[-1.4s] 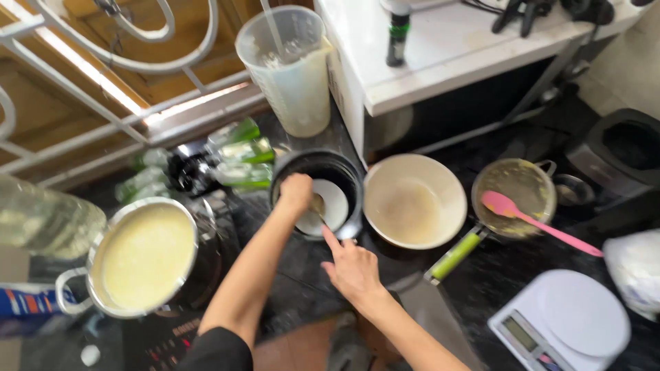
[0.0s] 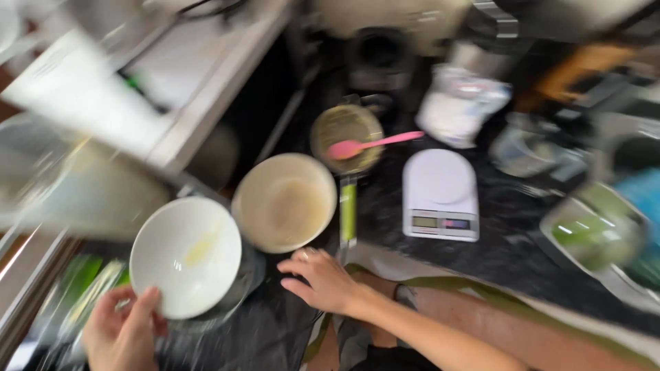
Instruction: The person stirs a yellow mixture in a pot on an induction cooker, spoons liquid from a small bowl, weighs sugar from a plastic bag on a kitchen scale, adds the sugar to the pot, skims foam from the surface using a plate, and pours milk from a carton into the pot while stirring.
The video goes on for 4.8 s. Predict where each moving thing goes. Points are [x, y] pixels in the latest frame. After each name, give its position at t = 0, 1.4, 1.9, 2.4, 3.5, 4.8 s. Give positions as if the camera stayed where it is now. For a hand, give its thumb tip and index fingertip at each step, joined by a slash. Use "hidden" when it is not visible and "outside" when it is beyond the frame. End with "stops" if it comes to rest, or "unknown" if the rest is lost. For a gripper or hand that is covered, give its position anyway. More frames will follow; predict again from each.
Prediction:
small white bowl with blue-striped outside: [186, 258] outside outside outside [402, 140] [406, 115]
plastic bag of sugar: [460, 105] [460, 105] [460, 105] [460, 105] [460, 105] [428, 80]
left hand: [157, 289]/[150, 289] outside outside outside [378, 152]/[375, 151] [319, 186]/[320, 188]
right hand: [288, 284]/[285, 271] outside outside outside [410, 219]/[404, 188] [440, 82]/[456, 62]

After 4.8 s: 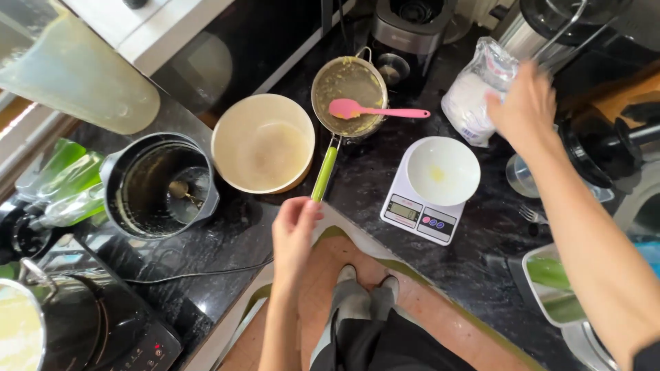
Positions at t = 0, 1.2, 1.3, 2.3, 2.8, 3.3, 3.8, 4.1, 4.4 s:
plastic bag of sugar: [478, 93] [397, 159] [383, 158] [371, 133] [422, 161] [361, 156] [359, 153] [361, 156] [367, 153]
left hand: [311, 204]/[312, 204] [364, 198]/[348, 164] [349, 195]/[341, 164] [329, 170]/[332, 150] [336, 181]/[350, 157] [340, 156]/[322, 130] [344, 156]/[324, 127] [348, 157]/[326, 128] [356, 157]/[332, 124]
right hand: [492, 95]/[521, 72] [465, 105]/[467, 112] [457, 135]/[444, 104] [468, 94]/[443, 107] [447, 103]/[424, 114] [403, 131]/[397, 134] [402, 134]/[397, 134] [406, 133]/[399, 133] [414, 133]/[407, 133]

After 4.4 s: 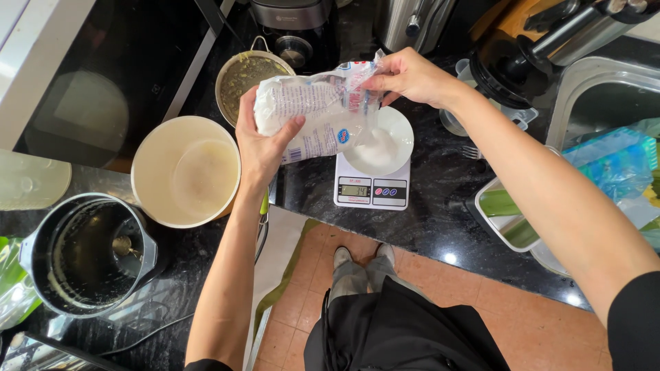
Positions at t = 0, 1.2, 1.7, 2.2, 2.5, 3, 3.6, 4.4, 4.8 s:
small white bowl with blue-striped outside: [378, 141] [378, 141] [378, 141] [378, 141] [378, 141] [378, 141] [386, 141] hidden outside
plastic bag of sugar: [318, 113] [321, 112] [298, 121] [287, 116] [307, 100] [420, 13] [434, 49] hidden hidden
left hand: [303, 120]/[270, 86] [309, 117]/[277, 82] [270, 124]/[249, 106] [251, 131]/[250, 117] [261, 116]/[277, 104] [366, 43]/[372, 56] [374, 166]/[375, 151] [121, 325]/[117, 291] outside
right hand: [366, 83]/[360, 83] [375, 85]/[366, 86] [330, 76]/[330, 80] [304, 56]/[303, 66] [308, 26]/[309, 36] outside [473, 54]/[478, 34] [313, 157]/[309, 155] [176, 229]/[161, 184]

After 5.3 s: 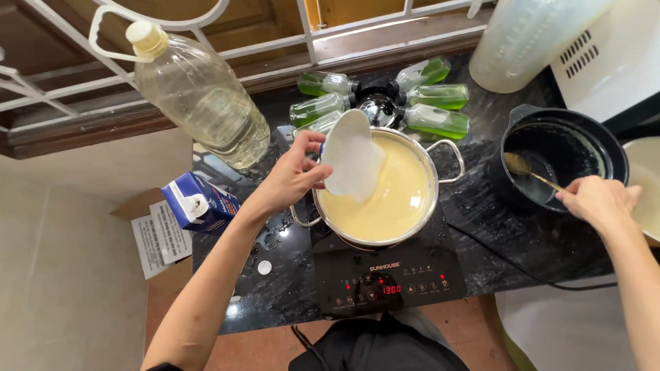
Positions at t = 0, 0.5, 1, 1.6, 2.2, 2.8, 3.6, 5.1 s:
small white bowl with blue-striped outside: [348, 154] [349, 150] [343, 161] [348, 167] [356, 161] [361, 163] [381, 160] [370, 175]
long gold spoon: [542, 179] [549, 141] [380, 153] [392, 155] [426, 181] [433, 187] [408, 139] [453, 177]
left hand: [330, 168]/[325, 142] [324, 157]/[335, 125] [312, 164]/[333, 128] [319, 166]/[344, 131] [331, 161]/[362, 127] [332, 162]/[358, 128] [347, 153]/[370, 133] [361, 178]/[376, 138]
right hand: [558, 196]/[568, 198] [600, 160]/[588, 158] [426, 150]/[417, 145] [443, 155]/[436, 152] [460, 178]/[454, 172] [482, 169]/[475, 172] [458, 130]/[448, 126] [503, 175]/[496, 170]

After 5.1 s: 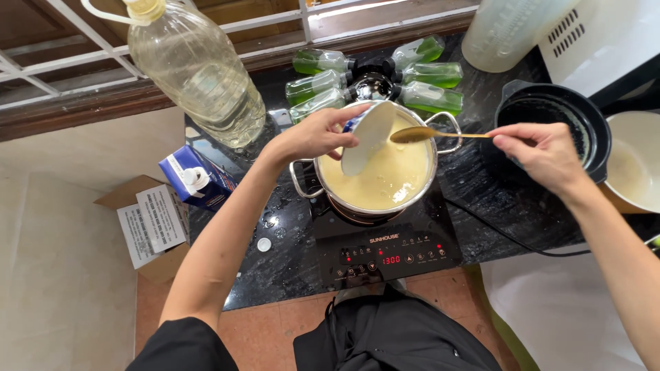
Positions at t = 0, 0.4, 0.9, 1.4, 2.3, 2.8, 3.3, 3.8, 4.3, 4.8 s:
small white bowl with blue-striped outside: [368, 137] [354, 133] [335, 150] [360, 151] [377, 147] [368, 138] [376, 141] [385, 142] [386, 136] [373, 134]
long gold spoon: [452, 135] [453, 150] [441, 164] [401, 173] [411, 125] [436, 120] [444, 127] [440, 126] [445, 131] [445, 164]
left hand: [358, 142]/[373, 101] [339, 141]/[342, 99] [322, 160]/[310, 127] [333, 165]/[341, 147] [338, 147]/[355, 135] [345, 137]/[368, 100] [352, 141]/[386, 105] [353, 143]/[390, 108] [359, 144]/[394, 109] [346, 144]/[375, 105]
right hand: [496, 141]/[489, 136] [479, 148]/[472, 149] [477, 160]/[466, 165] [433, 186]/[428, 179] [461, 102]/[450, 103] [477, 110]/[467, 107] [477, 124]/[467, 121] [470, 124]/[460, 122] [472, 130]/[463, 129] [475, 148]/[467, 152]

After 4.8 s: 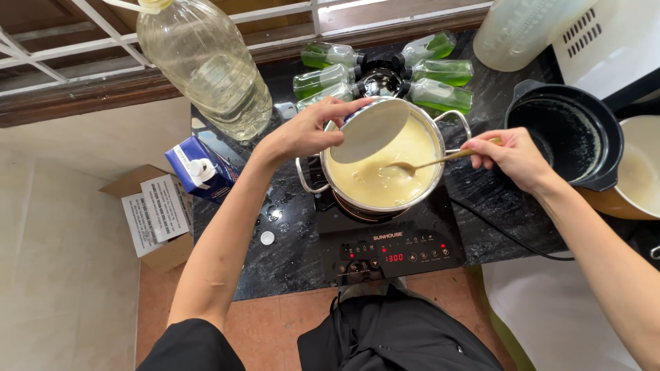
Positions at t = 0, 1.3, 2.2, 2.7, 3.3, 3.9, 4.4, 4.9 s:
small white bowl with blue-striped outside: [369, 130] [375, 131] [375, 129] [381, 124] [386, 116] [378, 117] [389, 105] [398, 120]
long gold spoon: [443, 160] [446, 160] [441, 157] [433, 99] [435, 132] [447, 149] [462, 139] [459, 135]
left hand: [342, 140]/[372, 100] [348, 136]/[382, 101] [348, 134]/[383, 100] [352, 133]/[385, 96] [362, 144]/[400, 106] [364, 161]/[380, 102] [363, 143]/[369, 81] [362, 148]/[386, 90]
right hand: [473, 143]/[465, 147] [470, 139]/[463, 149] [468, 139]/[459, 147] [478, 72]/[467, 83] [474, 111]/[463, 119] [486, 152]/[478, 146] [518, 146]/[508, 140] [490, 135]/[480, 132]

